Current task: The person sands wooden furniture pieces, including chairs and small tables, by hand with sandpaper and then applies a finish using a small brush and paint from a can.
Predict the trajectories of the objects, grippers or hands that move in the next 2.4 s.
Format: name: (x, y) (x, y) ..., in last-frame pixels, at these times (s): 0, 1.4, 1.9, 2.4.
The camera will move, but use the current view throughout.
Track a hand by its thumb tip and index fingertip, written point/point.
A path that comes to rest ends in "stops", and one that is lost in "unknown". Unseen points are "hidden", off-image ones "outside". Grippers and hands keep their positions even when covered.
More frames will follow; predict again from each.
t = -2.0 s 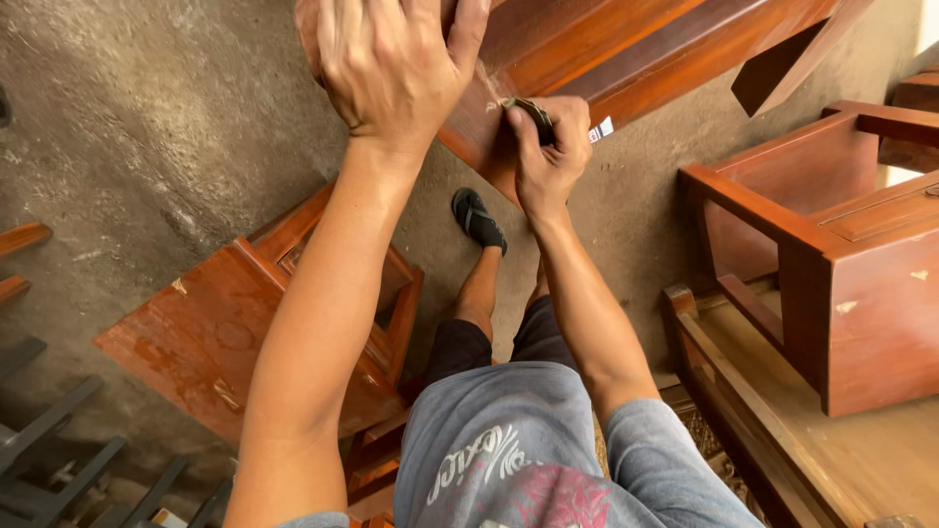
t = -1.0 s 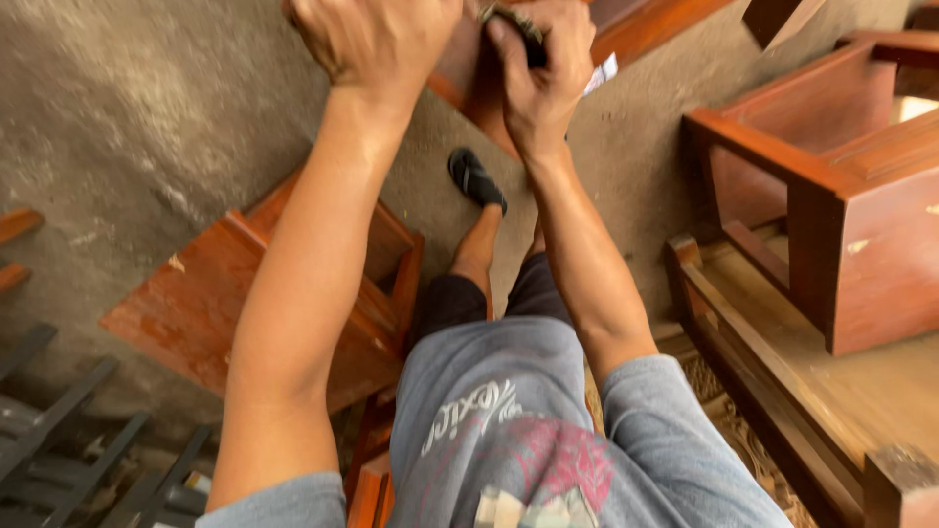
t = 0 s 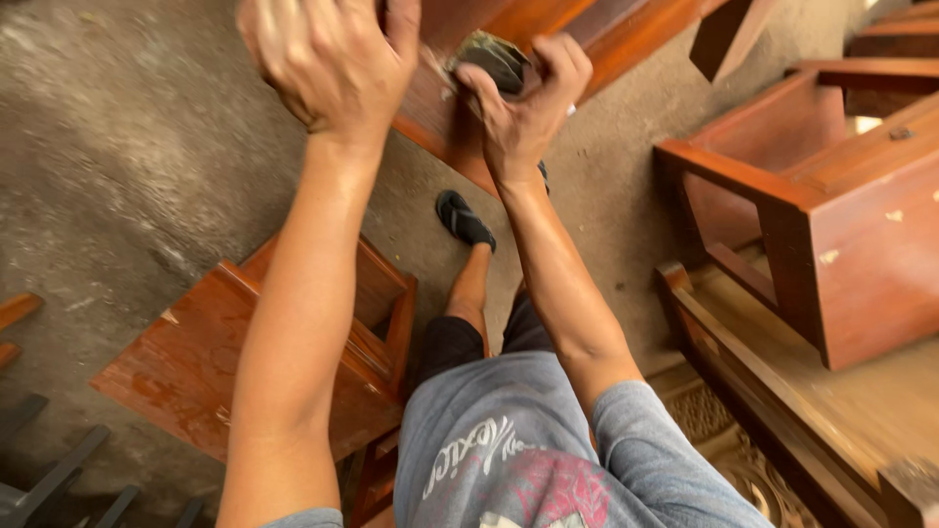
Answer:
folded sandpaper: (494, 60) hidden hidden (622, 9)
right hand: (460, 71)/(528, 48) (507, 75)/(496, 49) unknown

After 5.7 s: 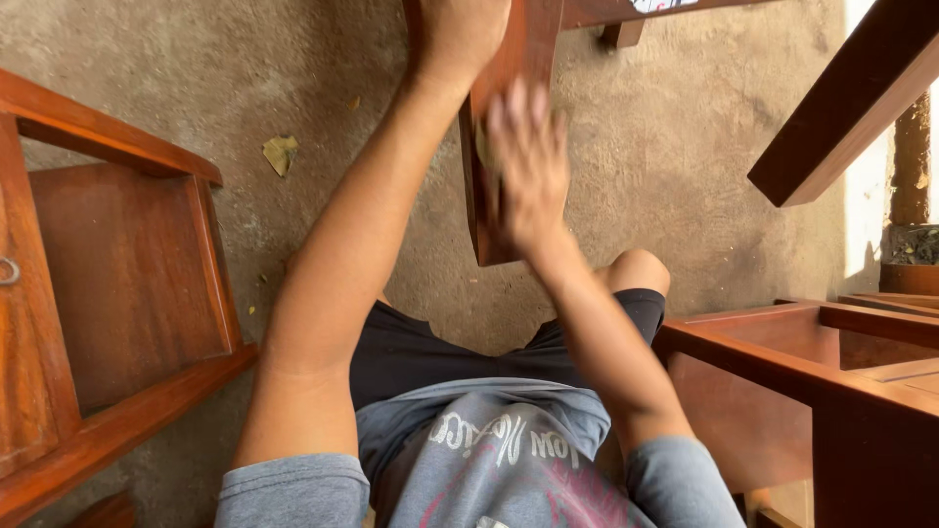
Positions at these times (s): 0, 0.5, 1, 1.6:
folded sandpaper: (493, 169) (518, 85) (539, 244) (515, 192)
right hand: (499, 185)/(499, 140) (498, 157)/(502, 109) (537, 259)/(536, 228) (510, 220)/(518, 175)

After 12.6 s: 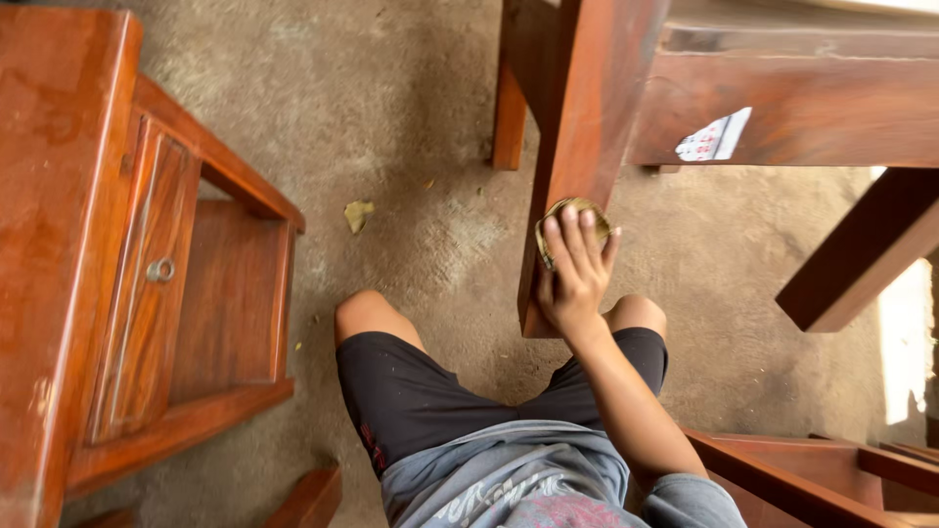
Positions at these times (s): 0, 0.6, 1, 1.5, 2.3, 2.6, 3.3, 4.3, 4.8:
folded sandpaper: (572, 227) (575, 264) (651, 328) (112, 421) (51, 407) (51, 407) (51, 407) hidden hidden
small metal can of wood filler: hidden hidden (407, 217) (447, 330) (519, 363) (523, 369) (562, 374) (557, 380) (565, 369)
narrow metal putty knife: hidden hidden (371, 208) (435, 331) (497, 357) (682, 346) (605, 394) (640, 395) (706, 236)
round metal can lid: hidden hidden (390, 202) (446, 328) (514, 361) (510, 367) (523, 388) (531, 399) (529, 385)
left hand: (165, 31)/outside (319, 100)/(295, 34) (419, 243)/(398, 202) (472, 343)/(451, 327) (525, 388)/(504, 339) (534, 393)/(512, 333) (577, 434)/(529, 340) (565, 410)/(539, 355) (580, 403)/(543, 338)
right hand: (555, 250)/(549, 218) (573, 293)/(569, 273) (663, 340)/(653, 329) (176, 431)/(129, 431) (528, 400)/(510, 394) (691, 366)/(681, 329) (566, 412)/(582, 332) (604, 410)/(596, 385) (705, 247)/(708, 229)

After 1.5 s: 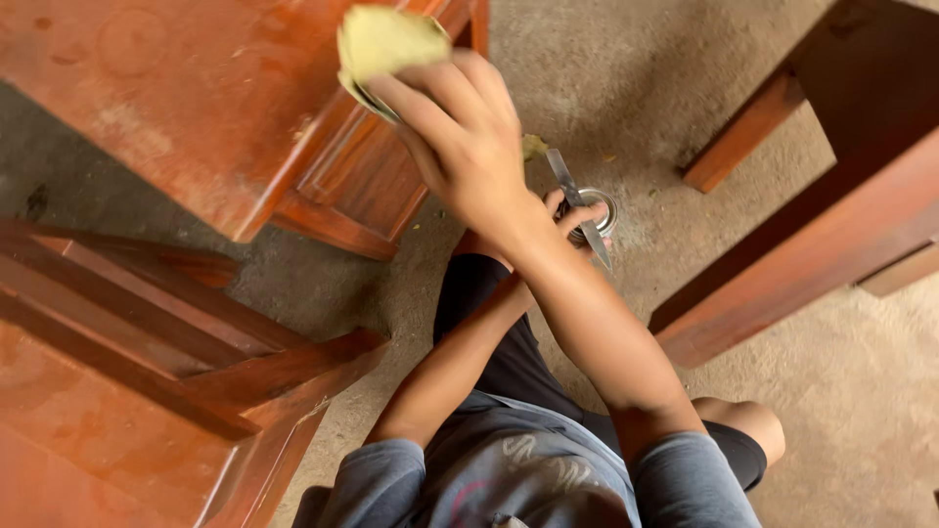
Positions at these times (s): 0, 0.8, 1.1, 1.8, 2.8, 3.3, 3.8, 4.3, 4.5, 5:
folded sandpaper: (389, 56) (345, 24) (345, 24) (345, 24) hidden hidden hidden hidden hidden hidden
small metal can of wood filler: (590, 216) (653, 271) (646, 283) (697, 298) (682, 305) (706, 295) (758, 295) stops
narrow metal putty knife: (578, 210) (638, 254) (837, 346) (722, 342) (766, 359) outside outside outside outside outside
round metal can lid: (590, 213) (649, 267) (636, 274) (658, 284) (646, 306) (662, 288) (717, 282) (723, 277) stops
left hand: (603, 241)/(597, 213) (639, 299)/(658, 239) (639, 311)/(660, 244) (681, 352)/(693, 247) (664, 339)/(690, 268) (693, 335)/(711, 252) (746, 336)/(771, 249) stops
right hand: (393, 120)/(381, 83) (639, 308)/(636, 286) (836, 368)/(846, 334) (676, 333)/(737, 279) (718, 351)/(724, 327) outside outside outside outside outside

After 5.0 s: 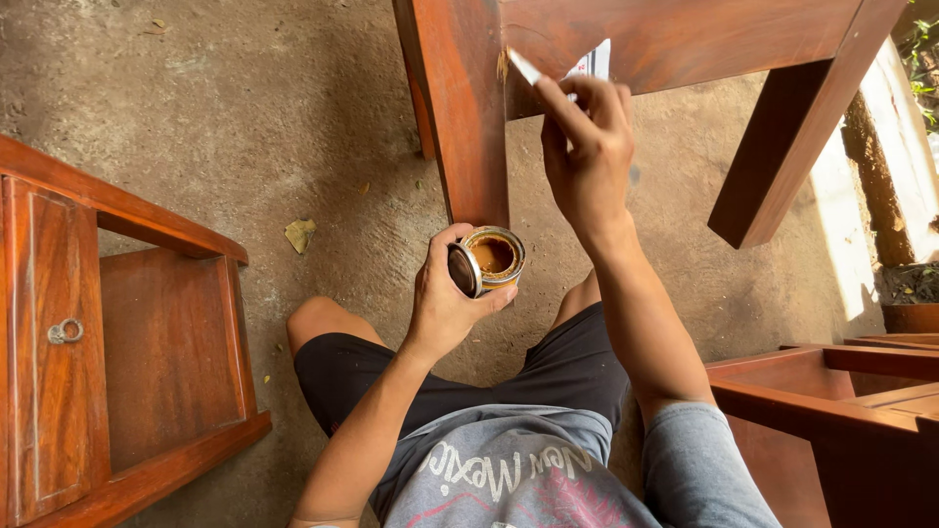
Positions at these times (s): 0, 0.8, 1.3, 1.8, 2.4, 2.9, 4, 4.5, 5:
narrow metal putty knife: (546, 88) (569, 87) (536, 81) (549, 72) (560, 53) (538, 38) (534, 29) (543, 16) (554, 2)
round metal can lid: (462, 270) (457, 269) (454, 271) (455, 268) (452, 267) (452, 268) (452, 263) (447, 264) (444, 266)
left hand: (515, 292)/(470, 232) (507, 297)/(466, 232) (504, 299)/(465, 233) (504, 297)/(465, 232) (501, 294)/(463, 229) stops
right hand: (552, 109)/(541, 77) (563, 122)/(560, 81) (540, 123)/(535, 74) (556, 108)/(552, 67) (559, 97)/(557, 48) (550, 89)/(544, 42) (548, 83)/(528, 35) unknown

